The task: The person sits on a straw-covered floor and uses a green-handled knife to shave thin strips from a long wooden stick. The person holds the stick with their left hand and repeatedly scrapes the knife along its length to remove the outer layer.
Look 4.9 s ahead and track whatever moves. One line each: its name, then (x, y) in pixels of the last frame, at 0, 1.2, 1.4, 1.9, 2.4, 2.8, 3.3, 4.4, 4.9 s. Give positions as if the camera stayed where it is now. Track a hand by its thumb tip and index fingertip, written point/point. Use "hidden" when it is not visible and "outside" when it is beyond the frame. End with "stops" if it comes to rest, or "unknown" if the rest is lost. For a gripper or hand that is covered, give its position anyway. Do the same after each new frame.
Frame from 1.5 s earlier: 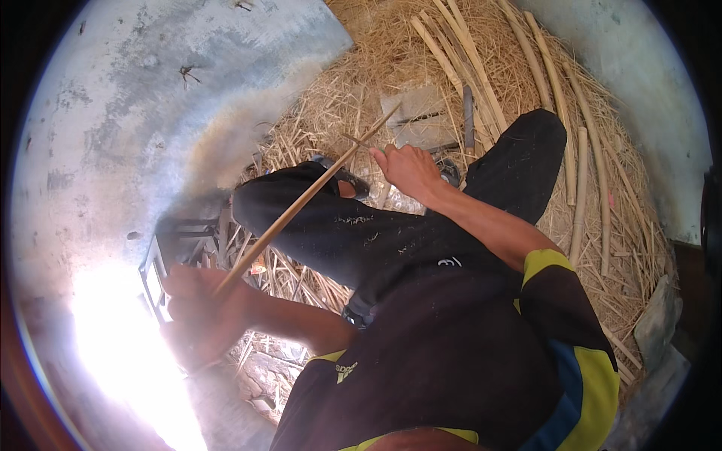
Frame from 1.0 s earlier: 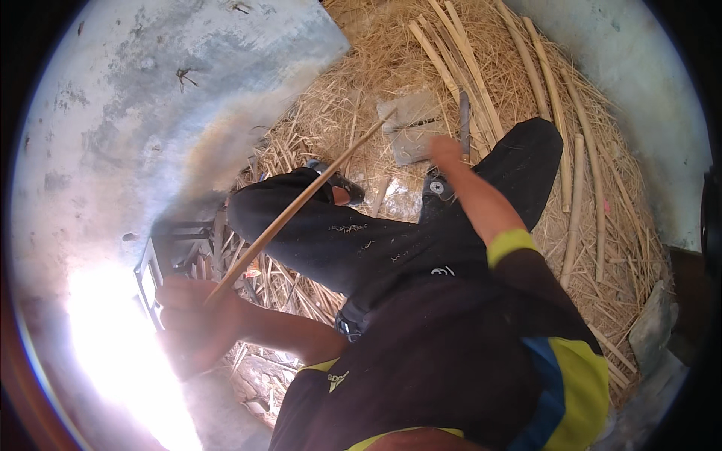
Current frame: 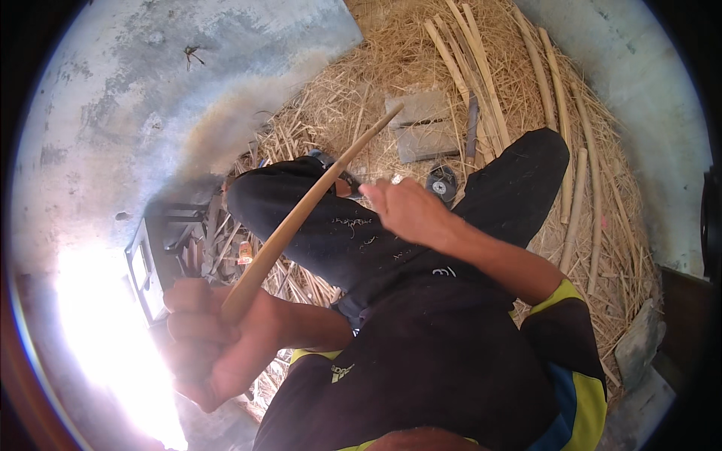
long thin wooden stick: (307, 204) (321, 199) (321, 199) (317, 218) (313, 229) (314, 225) (317, 220) (309, 205) (291, 196)
green-handled knife: (357, 187) (352, 180) (370, 154) (361, 182) (348, 224) (361, 209) (379, 174) (376, 152) (406, 127)
left hand: (174, 375)/(214, 362) (181, 375)/(219, 361) (174, 371)/(212, 358) (185, 399)/(219, 368) (207, 408)/(240, 369) (205, 405)/(237, 367) (193, 392)/(228, 363) (176, 377)/(203, 349) (153, 353)/(184, 327)
right hand: (358, 200)/(372, 207) (367, 169)/(379, 183) (372, 156)/(385, 172) (377, 173)/(390, 186) (355, 232)/(376, 231) (365, 215)/(383, 218) (377, 178)/(394, 183) (376, 160)/(388, 161) (419, 139)/(420, 142)

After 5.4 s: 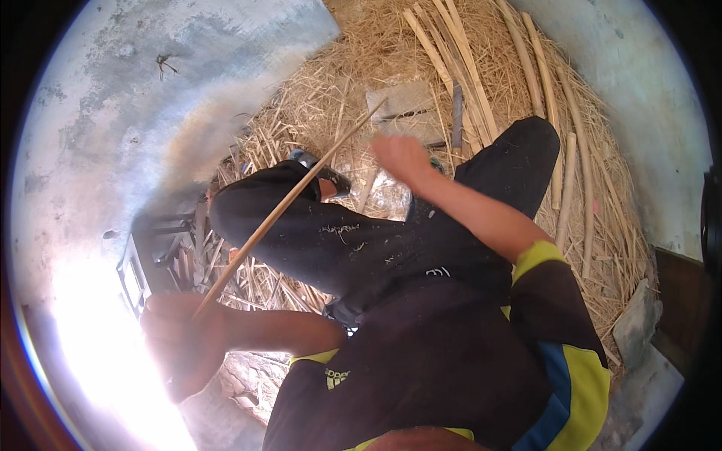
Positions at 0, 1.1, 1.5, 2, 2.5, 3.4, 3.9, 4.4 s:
long thin wooden stick: (288, 200) (253, 192) (269, 186) (263, 175) (269, 212) (277, 243) (278, 234) (264, 252)
green-handled knife: hidden (356, 122) (399, 102) (372, 130) (322, 187) (364, 178) (342, 181) (316, 197)
left hand: (158, 386)/(185, 361) (116, 321)/(142, 304) (122, 332)/(152, 322) (114, 317)/(144, 315) (150, 386)/(184, 362) (186, 419)/(215, 381) (190, 418)/(219, 380) (177, 389)/(204, 360)
right hand: (397, 143)/(405, 144) (389, 115)/(403, 118) (402, 111)/(410, 108) (421, 130)/(425, 127) (334, 205)/(333, 186) (366, 203)/(376, 190) (346, 207)/(358, 192) (339, 207)/(342, 193)

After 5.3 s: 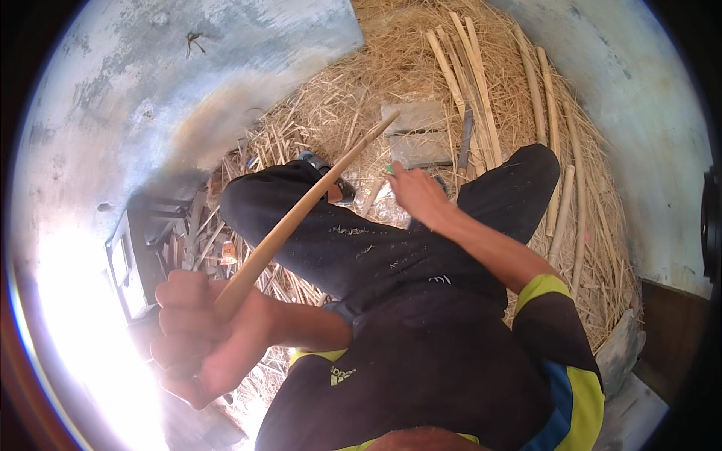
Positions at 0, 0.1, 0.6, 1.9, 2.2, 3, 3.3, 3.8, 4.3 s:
long thin wooden stick: (305, 204) (305, 202) (308, 207) (289, 201) (288, 197) (327, 210) (334, 208) (324, 213) (329, 217)
green-handled knife: (386, 168) (392, 170) (380, 168) (382, 131) (373, 136) (332, 259) (340, 255) (322, 241) (328, 233)
left hand: (164, 370)/(204, 354) (159, 367)/(199, 352) (169, 380)/(207, 360) (146, 328)/(184, 314) (145, 330)/(181, 322) (211, 409)/(246, 365) (213, 399)/(248, 360) (213, 406)/(248, 359) (204, 399)/(241, 355)
right hand: (390, 182)/(398, 176) (390, 181)/(399, 176) (376, 185)/(384, 178) (382, 141)/(389, 138) (378, 145)/(386, 141) (354, 265)/(357, 249) (356, 265)/(370, 251) (346, 261)/(357, 253) (349, 247)/(358, 236)

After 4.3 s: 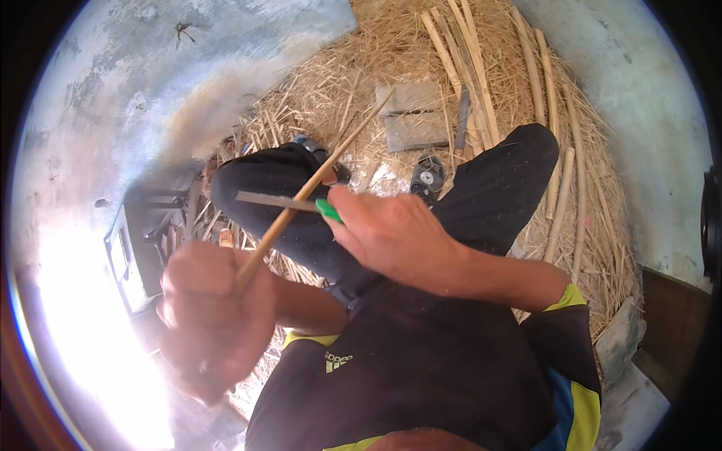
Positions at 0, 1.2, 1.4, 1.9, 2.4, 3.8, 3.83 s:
long thin wooden stick: (312, 184) (341, 179) (341, 187) (335, 185) (332, 180) (310, 173) (310, 173)
green-handled knife: (318, 206) (340, 213) (331, 228) (333, 213) (364, 170) (361, 146) (369, 142)
left hand: (182, 376)/(221, 330) (207, 395)/(255, 327) (213, 401)/(256, 334) (209, 383)/(246, 326) (183, 374)/(222, 336) (171, 365)/(211, 331) (171, 367)/(211, 332)
right hand: (340, 221)/(349, 208) (357, 218)/(376, 208) (359, 232)/(377, 219) (365, 217)/(380, 206) (378, 182)/(388, 175) (375, 153)/(381, 145) (373, 154)/(380, 146)

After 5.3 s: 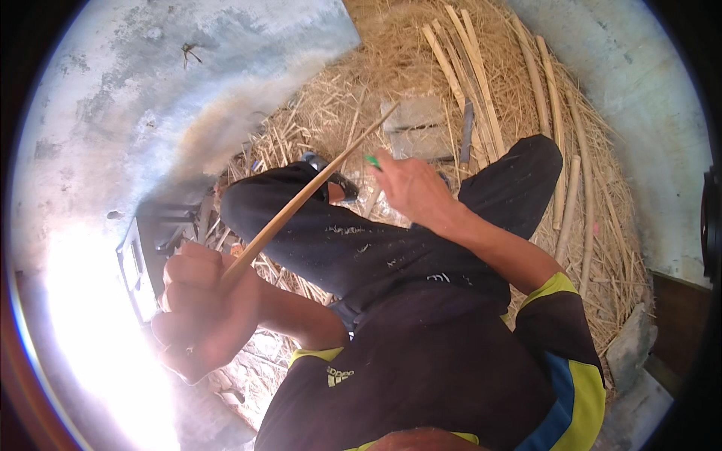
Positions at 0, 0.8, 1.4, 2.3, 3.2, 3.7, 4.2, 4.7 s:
long thin wooden stick: (308, 191) (305, 179) (279, 226) (268, 251) (298, 236) (295, 207) (299, 197) (312, 199)
green-handled knife: (369, 159) (397, 135) (328, 234) (341, 217) (363, 214) (379, 176) (368, 172) (345, 180)
left hand: (171, 346)/(205, 324) (163, 336)/(199, 320) (194, 374)/(231, 329) (181, 351)/(209, 334) (191, 370)/(214, 339) (165, 328)/(194, 325) (156, 332)/(196, 318) (170, 347)/(199, 330)
right hand: (375, 173)/(384, 162) (402, 143)/(410, 139) (353, 261)/(364, 242) (356, 265)/(378, 256) (368, 236)/(381, 224) (386, 191)/(399, 185) (373, 186)/(383, 182) (360, 201)/(369, 189)

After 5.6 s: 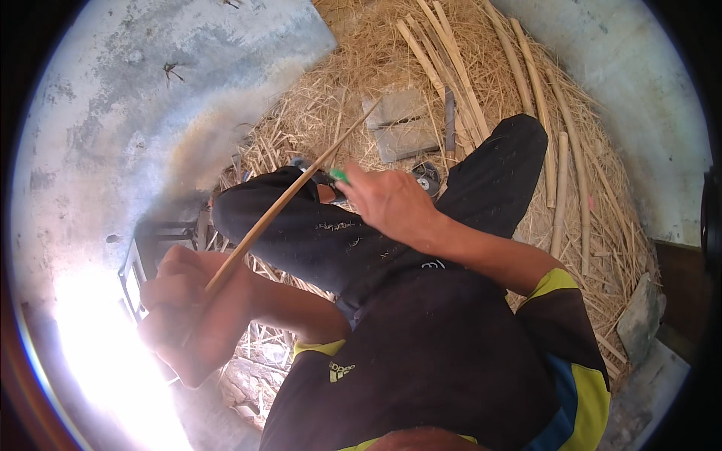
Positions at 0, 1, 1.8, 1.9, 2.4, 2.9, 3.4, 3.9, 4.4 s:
long thin wooden stick: (289, 194) (283, 182) (280, 170) (273, 178) (274, 186) (270, 188) (269, 186) (262, 204) (267, 218)
green-handled knife: (334, 174) (367, 152) (319, 182) (349, 162) (344, 145) (351, 148) (376, 129) (302, 203) (280, 256)
left hand: (164, 330)/(187, 320) (153, 308)/(170, 308) (142, 321)/(178, 298) (138, 322)/(172, 303) (147, 342)/(188, 306) (149, 327)/(185, 314) (149, 339)/(181, 311) (170, 338)/(201, 306) (177, 333)/(192, 315)
right hand: (356, 181)/(365, 171) (375, 163)/(384, 156) (347, 201)/(353, 188) (356, 185)/(364, 177) (354, 164)/(361, 154) (362, 164)/(371, 156) (388, 140)/(394, 133) (330, 228)/(349, 212) (321, 284)/(346, 268)

